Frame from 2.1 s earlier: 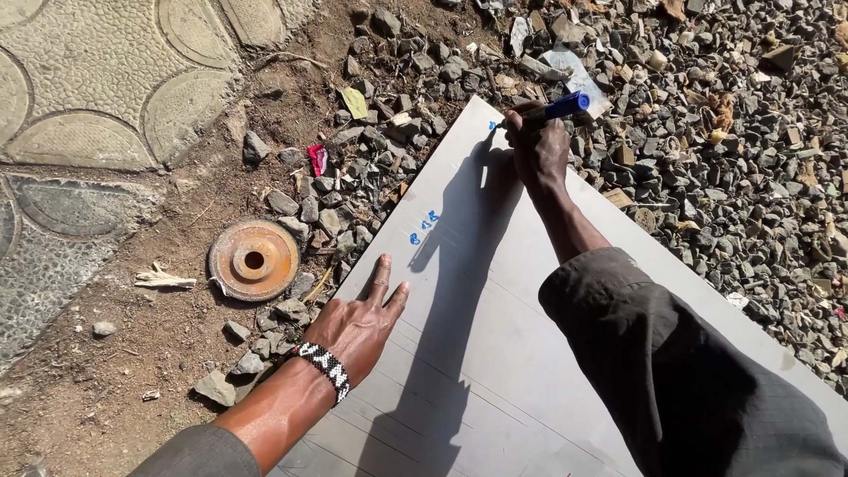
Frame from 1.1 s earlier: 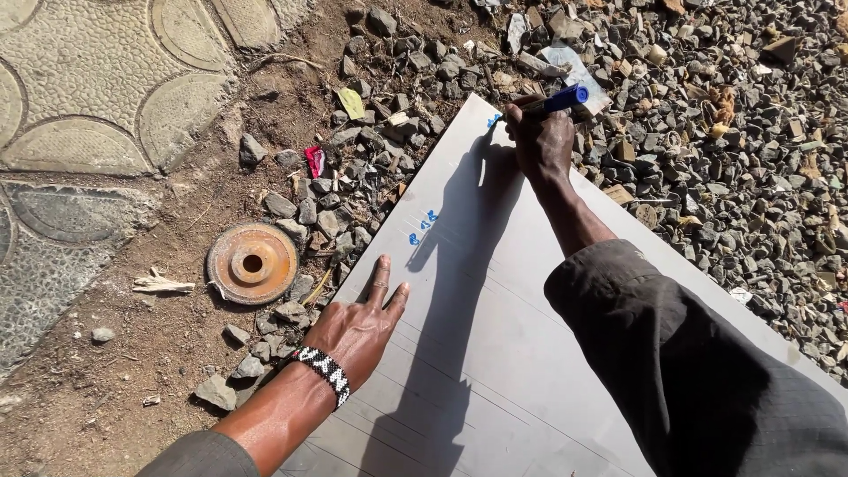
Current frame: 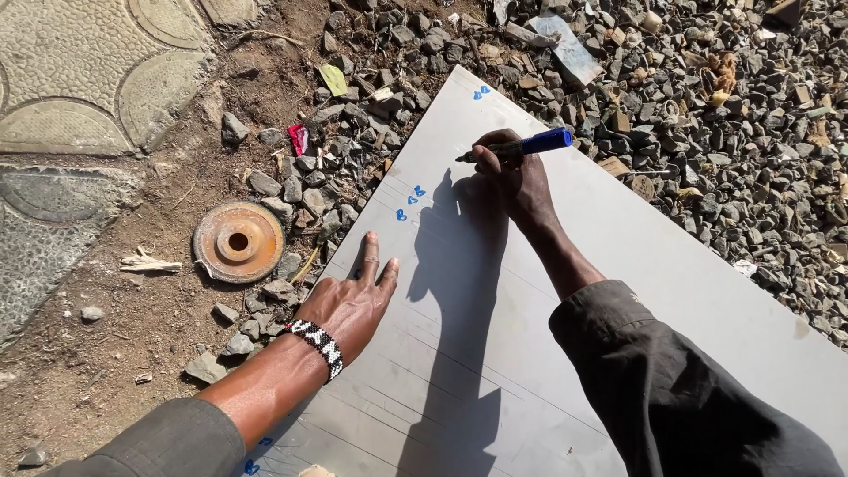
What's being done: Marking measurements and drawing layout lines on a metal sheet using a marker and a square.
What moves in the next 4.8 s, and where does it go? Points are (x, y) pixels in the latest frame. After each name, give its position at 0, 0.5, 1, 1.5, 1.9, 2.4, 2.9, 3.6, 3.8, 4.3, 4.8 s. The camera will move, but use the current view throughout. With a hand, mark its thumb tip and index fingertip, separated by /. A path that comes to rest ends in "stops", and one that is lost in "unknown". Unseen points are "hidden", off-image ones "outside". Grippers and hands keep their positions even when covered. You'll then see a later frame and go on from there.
blue marker pen: (515, 147) (518, 127) (541, 119) (545, 127) (509, 140) (516, 147) (506, 186) (417, 255) (418, 254) (436, 235) (433, 242)
left hand: (367, 294)/(408, 269) (378, 291)/(411, 270) (378, 288)/(408, 262) (377, 286)/(404, 257) (377, 291)/(412, 271) (380, 294)/(411, 274) (370, 294)/(405, 267) (315, 293)/(315, 262) (315, 298)/(313, 264) (316, 296)/(321, 270) (314, 297)/(319, 274)
right hand: (470, 146)/(473, 144) (475, 126)/(479, 123) (501, 118)/(502, 116) (504, 126)/(506, 126) (463, 141)/(466, 137) (469, 152)/(473, 149) (465, 179)/(463, 175) (372, 257)/(378, 246) (376, 255)/(382, 244) (393, 230)/(403, 220) (390, 242)/(397, 233)

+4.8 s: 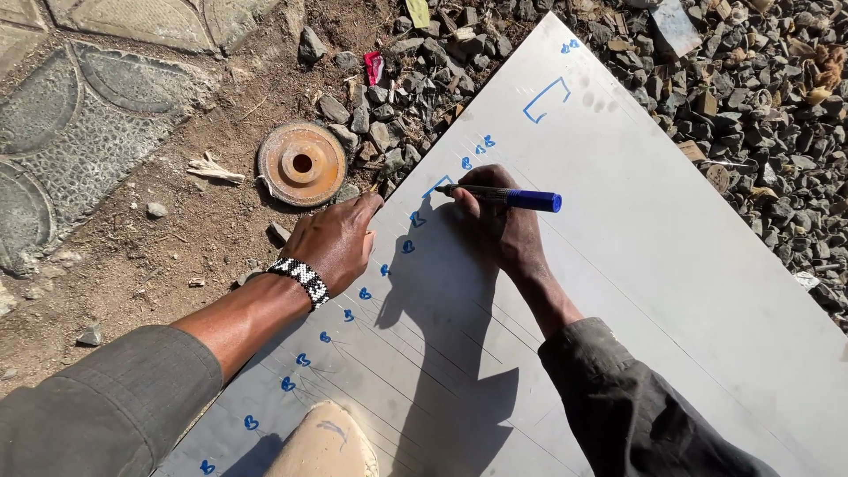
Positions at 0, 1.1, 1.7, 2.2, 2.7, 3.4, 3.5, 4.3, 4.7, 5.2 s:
blue marker pen: (498, 195) (453, 300) (483, 354) (486, 356) (565, 393) (558, 428) (543, 413) (495, 369) (508, 362) (514, 367)
left hand: (368, 233)/(374, 211) (304, 277)/(321, 255) (309, 311)/(319, 284) (326, 320)/(316, 289) (312, 318)/(310, 289) (357, 346)/(364, 322) (355, 338)/(356, 312) (317, 322)/(305, 275) stops
right hand: (454, 188)/(461, 180) (404, 296)/(415, 276) (443, 343)/(450, 322) (447, 344)/(455, 328) (540, 374)/(530, 358) (528, 416)/(525, 398) (511, 399)/(516, 377) (461, 358)/(465, 340) (474, 349)/(478, 330) (479, 353)/(485, 335)

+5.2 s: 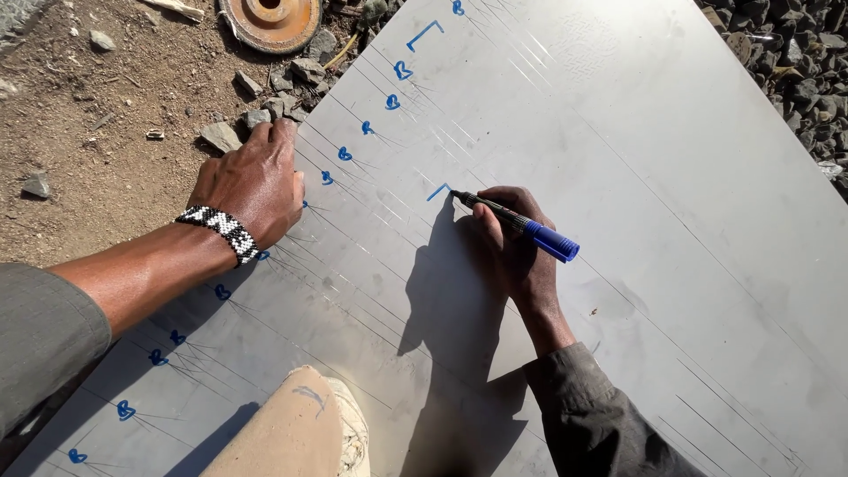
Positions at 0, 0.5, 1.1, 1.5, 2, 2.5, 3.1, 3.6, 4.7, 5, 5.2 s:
blue marker pen: (514, 221) (527, 239) (494, 229) (502, 237) (468, 270) (414, 292) (431, 277) (439, 295) (426, 307) (404, 302) (405, 302)
left hand: (296, 179)/(281, 127) (294, 172)/(282, 118) (293, 175)/(281, 118) (292, 177)/(285, 125) (236, 201)/(230, 157) (197, 276)/(187, 249) (173, 285)/(150, 252) (172, 294)/(146, 259) (172, 307)/(151, 293) (171, 309)/(150, 290) (170, 310)/(151, 285)
right hand: (475, 204)/(481, 192) (488, 221)/(494, 211) (454, 215)/(461, 201) (461, 221)/(465, 211) (425, 256)/(428, 240) (372, 284)/(394, 271) (392, 261)/(411, 254) (402, 279)/(422, 278) (388, 294)/(405, 289) (363, 294)/(386, 284) (362, 292)/(385, 282)

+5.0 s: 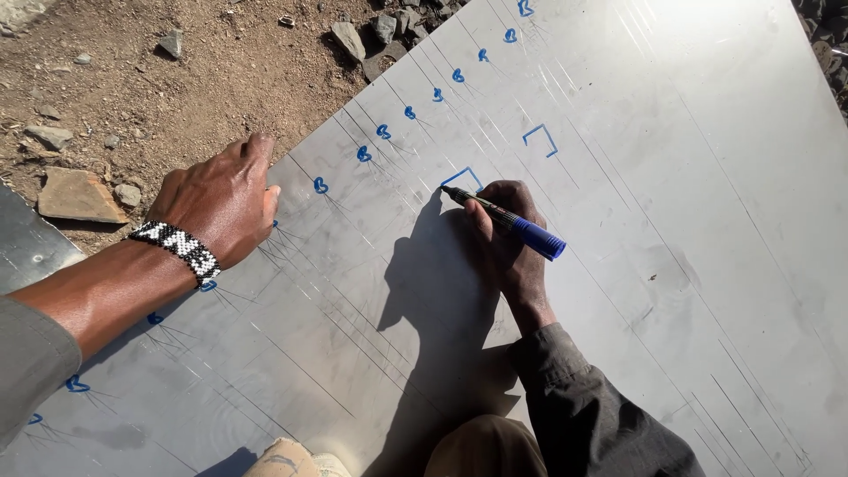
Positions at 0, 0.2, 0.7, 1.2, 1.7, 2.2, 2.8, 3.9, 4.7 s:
blue marker pen: (502, 217) (503, 217) (484, 253) (404, 294) (395, 288) (393, 292) (399, 260) (448, 322) (360, 296)
left hand: (272, 190)/(257, 167) (272, 190)/(259, 163) (258, 184)/(253, 150) (232, 204)/(228, 172) (192, 173)/(178, 162) (171, 278)/(176, 265) (167, 289)/(174, 280) (162, 325)/(172, 320) (155, 333)/(167, 331)
right hand: (467, 201)/(483, 201) (467, 199)/(483, 199) (446, 235)/(460, 226) (380, 286)/(379, 255) (387, 285)/(368, 261) (359, 282)/(356, 269) (363, 247)/(368, 228) (411, 311)/(415, 288) (316, 290)/(322, 265)

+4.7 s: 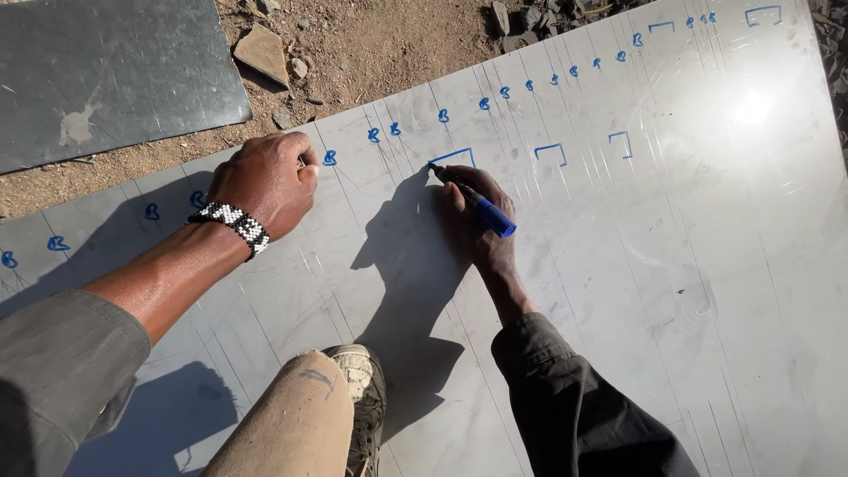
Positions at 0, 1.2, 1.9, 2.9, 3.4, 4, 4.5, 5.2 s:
blue marker pen: (470, 197) (349, 242) (401, 239) (383, 272) (367, 253) (392, 382) (388, 392) (261, 327)
left hand: (306, 169)/(310, 174) (155, 264)/(161, 249) (176, 242)/(186, 233) (177, 250)/(188, 246) (167, 265)/(177, 262) outside outside (15, 439)/(36, 384)
right hand: (443, 178)/(446, 166) (318, 232)/(328, 214) (375, 228)/(382, 210) (359, 262)/(364, 241) (335, 243)/(343, 231) (351, 381)/(355, 340) (355, 390)/(352, 355) (219, 318)/(241, 288)

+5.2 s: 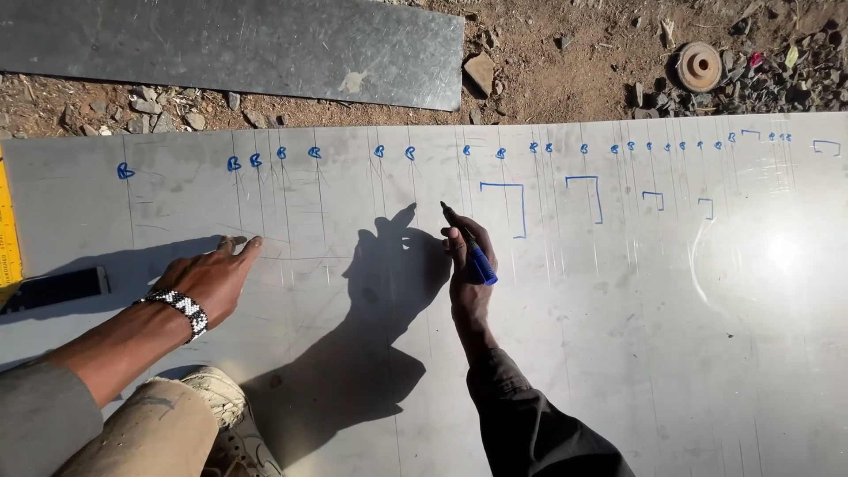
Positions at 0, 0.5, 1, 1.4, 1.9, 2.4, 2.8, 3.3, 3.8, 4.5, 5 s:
blue marker pen: (468, 242) (448, 259) (446, 245) (431, 243) (438, 245) (444, 241) (421, 227) (449, 229) (459, 229) (448, 229) (423, 227)
left hand: (234, 283)/(254, 250) (193, 308)/(250, 256) (168, 297)/(249, 263) (165, 297)/(249, 264) (162, 295)/(247, 264) (180, 305)/(246, 266) (179, 308)/(246, 267) (177, 306)/(247, 266) (189, 311)/(242, 267) stops
right hand: (452, 225)/(455, 215) (439, 266)/(435, 237) (431, 233)/(423, 232) (416, 231)/(417, 217) (427, 234)/(428, 214) (435, 229)/(440, 227) (409, 215)/(414, 215) (439, 216)/(443, 215) (451, 217)/(453, 216) (436, 217)/(442, 211) (411, 217)/(415, 213)

